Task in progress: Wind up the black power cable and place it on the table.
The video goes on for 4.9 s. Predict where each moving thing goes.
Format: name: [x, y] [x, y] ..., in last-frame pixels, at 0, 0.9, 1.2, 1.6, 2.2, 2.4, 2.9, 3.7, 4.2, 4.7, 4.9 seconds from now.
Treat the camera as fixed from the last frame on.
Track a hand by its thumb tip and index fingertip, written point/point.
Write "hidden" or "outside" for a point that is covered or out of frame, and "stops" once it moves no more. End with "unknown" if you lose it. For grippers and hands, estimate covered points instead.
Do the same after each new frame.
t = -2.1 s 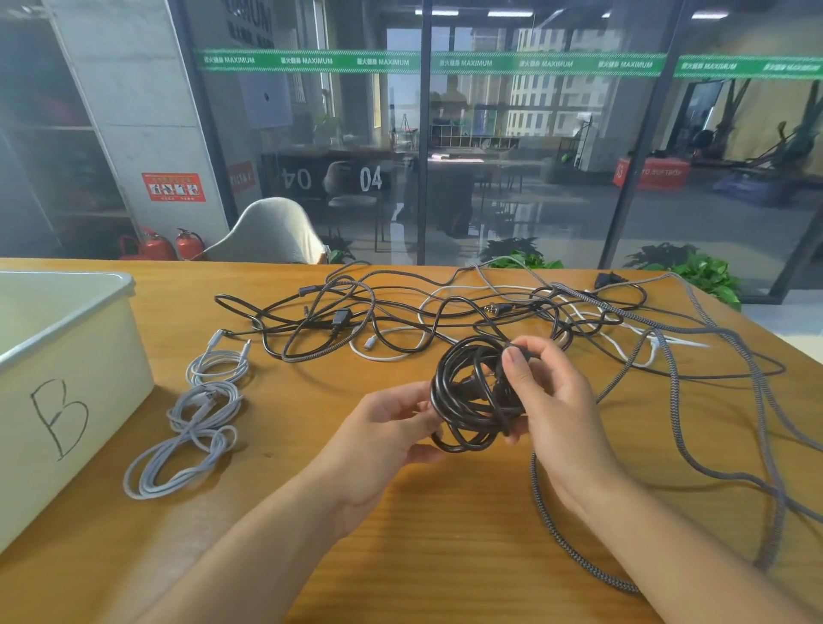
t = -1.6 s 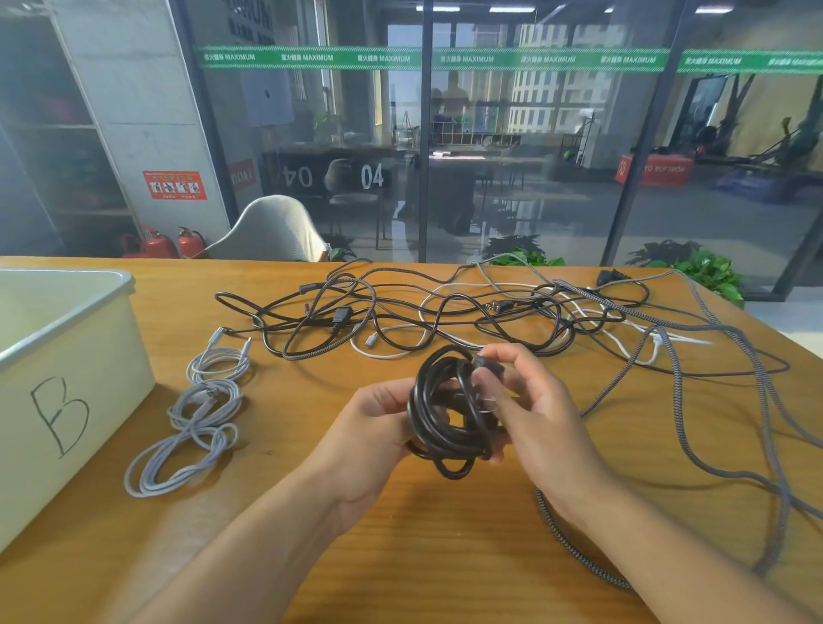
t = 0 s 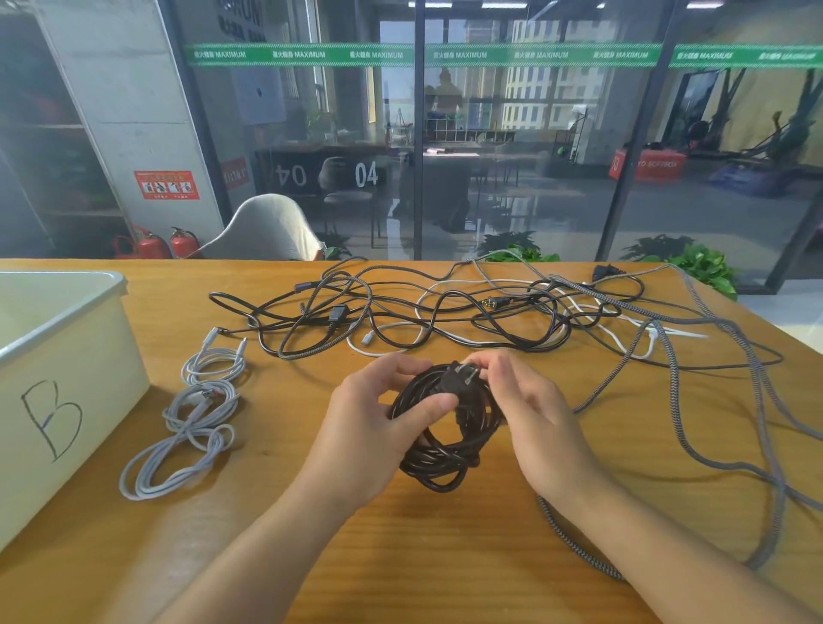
black power cable: [447, 426] [444, 433] [456, 443] [441, 437] [444, 437] [439, 444] [421, 417] [441, 443] [449, 415] [454, 422] [443, 427]
left hand: [451, 401]/[435, 366] [445, 407]/[445, 365] [458, 411]/[449, 387] [450, 401]/[445, 373] [450, 402]/[446, 380] [454, 400]/[440, 390] [423, 396]/[415, 360] [423, 449]/[447, 357] [429, 418]/[435, 360] [443, 431]/[454, 364] [452, 424]/[439, 368]
right hand: [488, 358]/[456, 377] [490, 357]/[448, 387] [468, 375]/[452, 390] [459, 391]/[451, 379] [478, 370]/[471, 363] [485, 361]/[469, 369] [448, 412]/[461, 362] [459, 390]/[454, 371] [474, 376]/[474, 352] [477, 374]/[477, 360] [475, 388]/[484, 359]

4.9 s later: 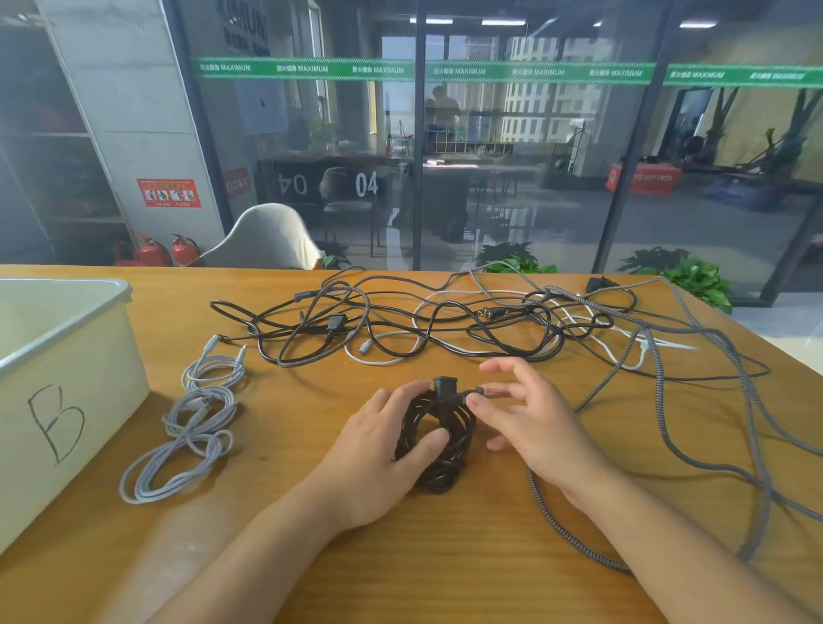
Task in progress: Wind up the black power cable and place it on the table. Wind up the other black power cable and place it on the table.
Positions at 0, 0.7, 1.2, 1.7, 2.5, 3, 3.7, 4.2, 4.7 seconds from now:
black power cable: [437, 435] [411, 432] [330, 460] [261, 404] [284, 393] [265, 391] stops
left hand: [446, 431]/[433, 377] [446, 489]/[409, 381] [357, 534]/[313, 403] [272, 459]/[220, 363] [289, 421]/[253, 346] [325, 416]/[320, 351] [472, 403]/[448, 335] [497, 416]/[473, 344] [489, 418]/[464, 348]
right hand: [468, 396]/[478, 368] [444, 475]/[431, 385] [356, 513]/[339, 429] [272, 441]/[261, 384] [281, 417]/[276, 368] [330, 411]/[332, 363] [508, 384]/[510, 340] [578, 353]/[593, 305] [507, 367]/[500, 325]

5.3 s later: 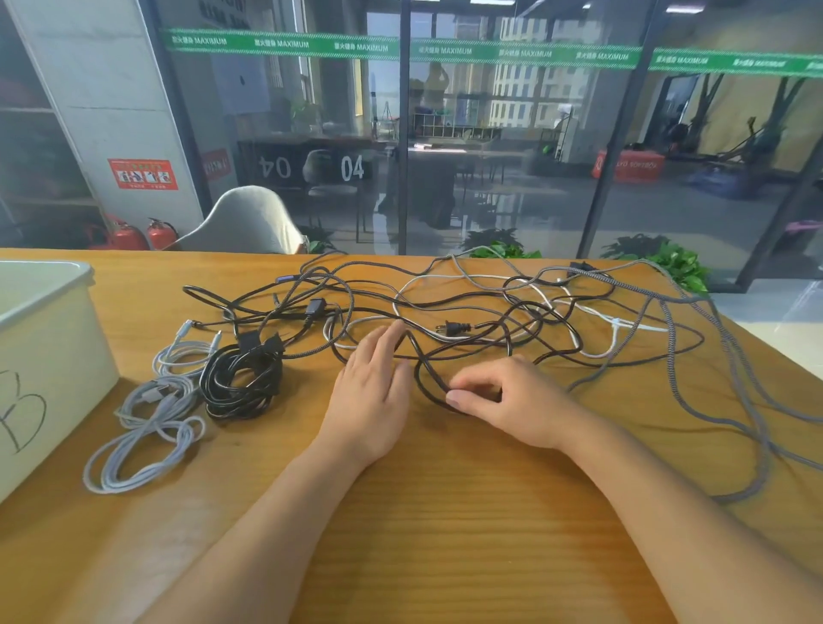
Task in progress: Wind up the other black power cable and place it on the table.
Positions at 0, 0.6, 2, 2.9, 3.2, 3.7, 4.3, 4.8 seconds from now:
black power cable: [450, 364] [455, 381] [420, 399] [421, 391] [410, 389] [397, 395] [458, 379] [464, 377]
left hand: [407, 356]/[401, 318] [383, 383]/[409, 340] [379, 315]/[412, 331] [388, 322]/[402, 321] [385, 316]/[405, 318] [392, 301]/[433, 340] [435, 324]/[471, 379] [425, 324]/[468, 363]
right hand: [446, 395]/[443, 399] [496, 351]/[485, 339] [426, 397]/[433, 395] [430, 369]/[417, 369] [416, 385]/[412, 410] [401, 410]/[408, 427] [453, 353]/[506, 370] [480, 324]/[445, 348]

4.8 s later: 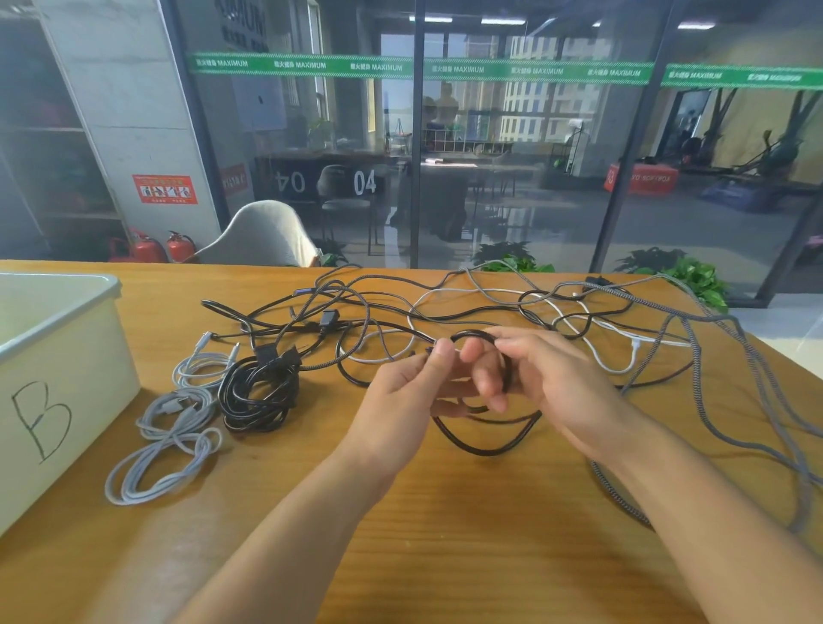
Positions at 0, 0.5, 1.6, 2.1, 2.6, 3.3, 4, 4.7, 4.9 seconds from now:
black power cable: [482, 392] [450, 393] [469, 379] [474, 379] [447, 382] [411, 371] [474, 400] [432, 420] [419, 413]
left hand: [444, 339]/[487, 379] [443, 331]/[479, 402] [425, 327]/[482, 349] [442, 340]/[495, 360] [447, 342]/[503, 372] [402, 313]/[415, 369] [454, 338]/[464, 402] [441, 335]/[458, 390] [416, 334]/[461, 373]
right hand: [499, 339]/[464, 364] [451, 359]/[458, 409] [426, 414]/[432, 412] [433, 413]/[431, 408] [444, 402]/[447, 438] [420, 402]/[435, 438] [494, 372]/[519, 381] [452, 357]/[451, 393] [441, 370]/[441, 414]

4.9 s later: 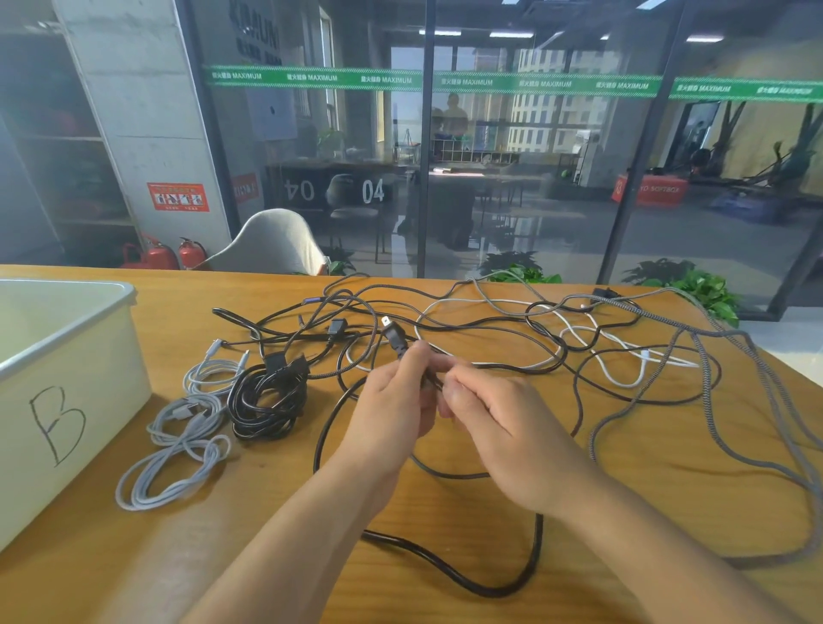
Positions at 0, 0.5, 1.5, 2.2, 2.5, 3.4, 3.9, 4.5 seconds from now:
black power cable: [427, 425] [434, 428] [479, 407] [430, 399] [408, 397] [466, 392] [477, 404] [460, 391]
left hand: [425, 346]/[469, 385] [416, 325]/[417, 364] [475, 368]/[465, 418] [429, 358]/[432, 395] [406, 330]/[409, 368] [456, 345]/[438, 392] [482, 384]/[462, 422] [469, 375]/[464, 423]
right hand: [449, 382]/[449, 426] [427, 431]/[470, 480] [514, 338]/[497, 369] [443, 397]/[454, 437] [422, 423]/[428, 482] [493, 414]/[514, 413] [517, 364]/[561, 381] [519, 339]/[505, 374]

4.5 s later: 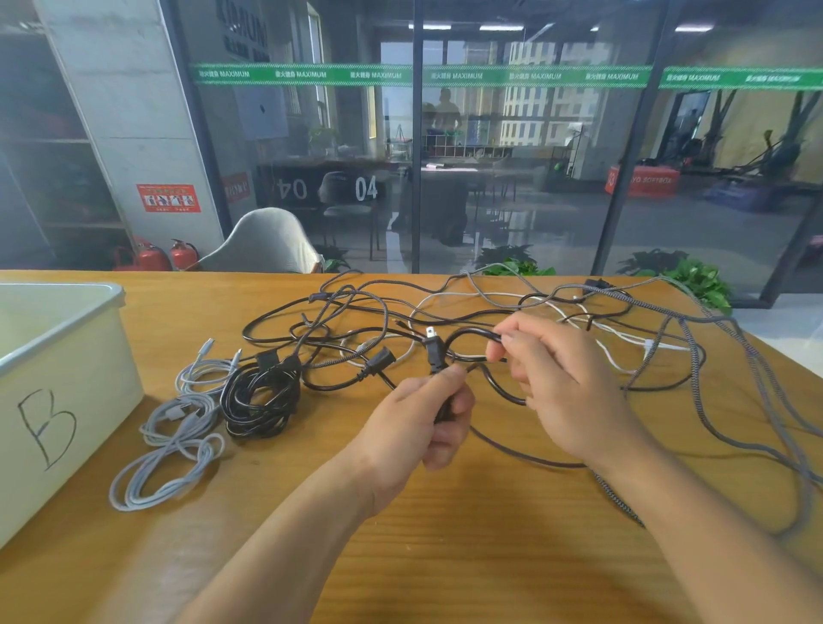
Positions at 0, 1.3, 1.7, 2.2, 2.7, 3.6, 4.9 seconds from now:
black power cable: [450, 382] [436, 369] [462, 397] [475, 394] [423, 380] [444, 402] [407, 395]
left hand: [459, 367]/[455, 414] [423, 320]/[426, 371] [458, 355]/[443, 410] [488, 393]/[473, 443] [417, 339]/[428, 382] [448, 349]/[436, 401] [408, 318]/[425, 372]
right hand: [507, 329]/[494, 364] [415, 447]/[457, 493] [498, 399]/[531, 412] [532, 312]/[535, 329] [495, 345]/[495, 390] [476, 393]/[501, 417] [406, 425]/[413, 485]

